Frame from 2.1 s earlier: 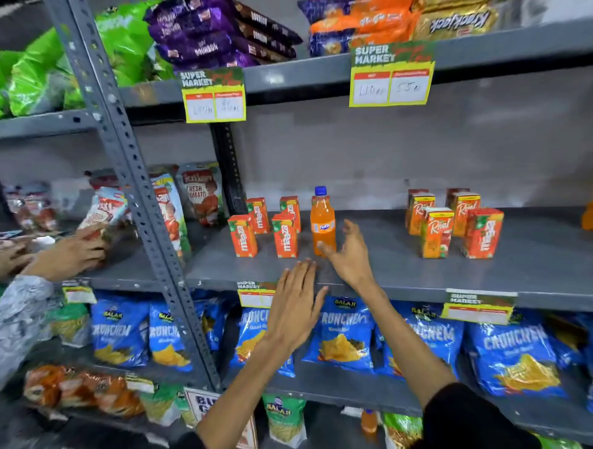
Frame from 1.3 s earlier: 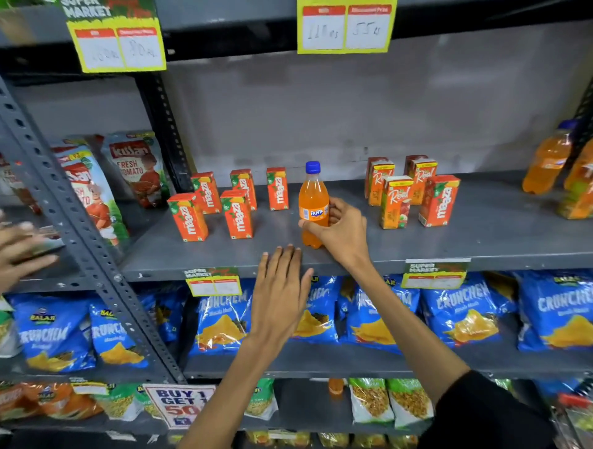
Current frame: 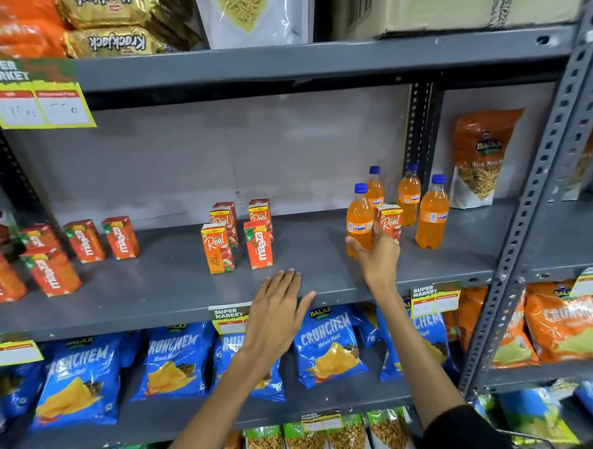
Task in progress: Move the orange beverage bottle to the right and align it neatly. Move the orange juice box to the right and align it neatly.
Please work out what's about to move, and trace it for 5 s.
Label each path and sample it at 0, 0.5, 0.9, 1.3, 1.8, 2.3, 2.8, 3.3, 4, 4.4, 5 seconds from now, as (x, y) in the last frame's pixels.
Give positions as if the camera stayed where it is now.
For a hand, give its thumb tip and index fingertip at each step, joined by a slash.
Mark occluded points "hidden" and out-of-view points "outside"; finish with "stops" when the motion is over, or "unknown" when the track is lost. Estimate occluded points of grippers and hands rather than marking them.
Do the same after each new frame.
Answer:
orange Maaza juice box: (258, 243) (258, 243) (258, 242) (253, 250) (118, 263) (102, 264) stops
orange Real juice box: (389, 225) (389, 225) (389, 225) (389, 225) (389, 225) (389, 225) (389, 225) (389, 225) (388, 225) (390, 229) (298, 245)
left hand: (310, 292)/(293, 278) (270, 299)/(257, 288) (250, 301)/(237, 287) (234, 307)/(223, 292) (117, 329)/(114, 312) (92, 333)/(95, 311) (94, 336)/(95, 311) (206, 324)/(203, 303) (278, 307)/(267, 287) (274, 308)/(268, 287) (245, 307)/(242, 290)
right hand: (347, 239)/(365, 224) (294, 263)/(310, 241) (245, 258)/(262, 246) (237, 265)/(250, 258) (90, 284)/(108, 271) (78, 280)/(104, 267) (81, 281)/(124, 259) (264, 274)/(265, 267) (377, 246)/(403, 233) (376, 241)/(396, 236) (279, 265)/(302, 252)

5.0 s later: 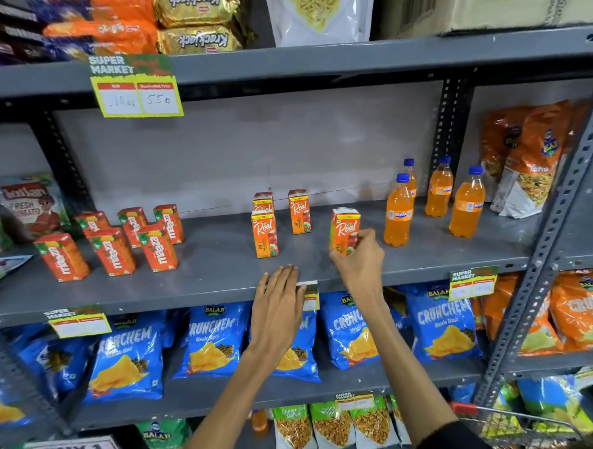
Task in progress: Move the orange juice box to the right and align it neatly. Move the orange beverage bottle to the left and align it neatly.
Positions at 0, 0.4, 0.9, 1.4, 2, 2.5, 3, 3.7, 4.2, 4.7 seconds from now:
orange Real juice box: (345, 231) (308, 228) (310, 230) (310, 230) (310, 230) (310, 230) (310, 230) (310, 230) (309, 229) (305, 230)
left hand: (298, 287)/(292, 272) (299, 287)/(294, 272) (276, 292)/(274, 276) (112, 280)/(103, 267) (128, 268)/(100, 264) (127, 267)/(99, 264) (128, 267)/(100, 263) (231, 262)/(220, 255) (284, 243)/(249, 240) (284, 246)/(255, 245)
right hand: (327, 249)/(349, 238) (297, 246)/(319, 234) (282, 244)/(296, 232) (155, 258)/(175, 245) (145, 266)/(174, 249) (135, 267)/(167, 249) (138, 266)/(169, 248) (271, 245)/(275, 236) (297, 252)/(321, 237) (295, 250)/(316, 239)

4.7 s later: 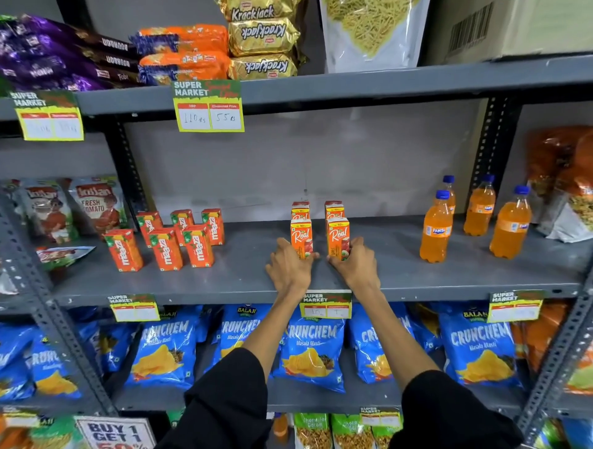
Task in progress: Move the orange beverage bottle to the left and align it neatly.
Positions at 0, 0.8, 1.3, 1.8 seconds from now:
orange soda bottle with blue cap: (436, 229) (436, 229) (431, 225) (454, 223)
left hand: (318, 253)/(290, 250) (367, 240)/(357, 238) (450, 249)/(423, 236) (480, 241)/(449, 235)
right hand: (328, 258)/(349, 249) (399, 243)/(412, 239) (485, 242)/(536, 237) (491, 246)/(514, 237)

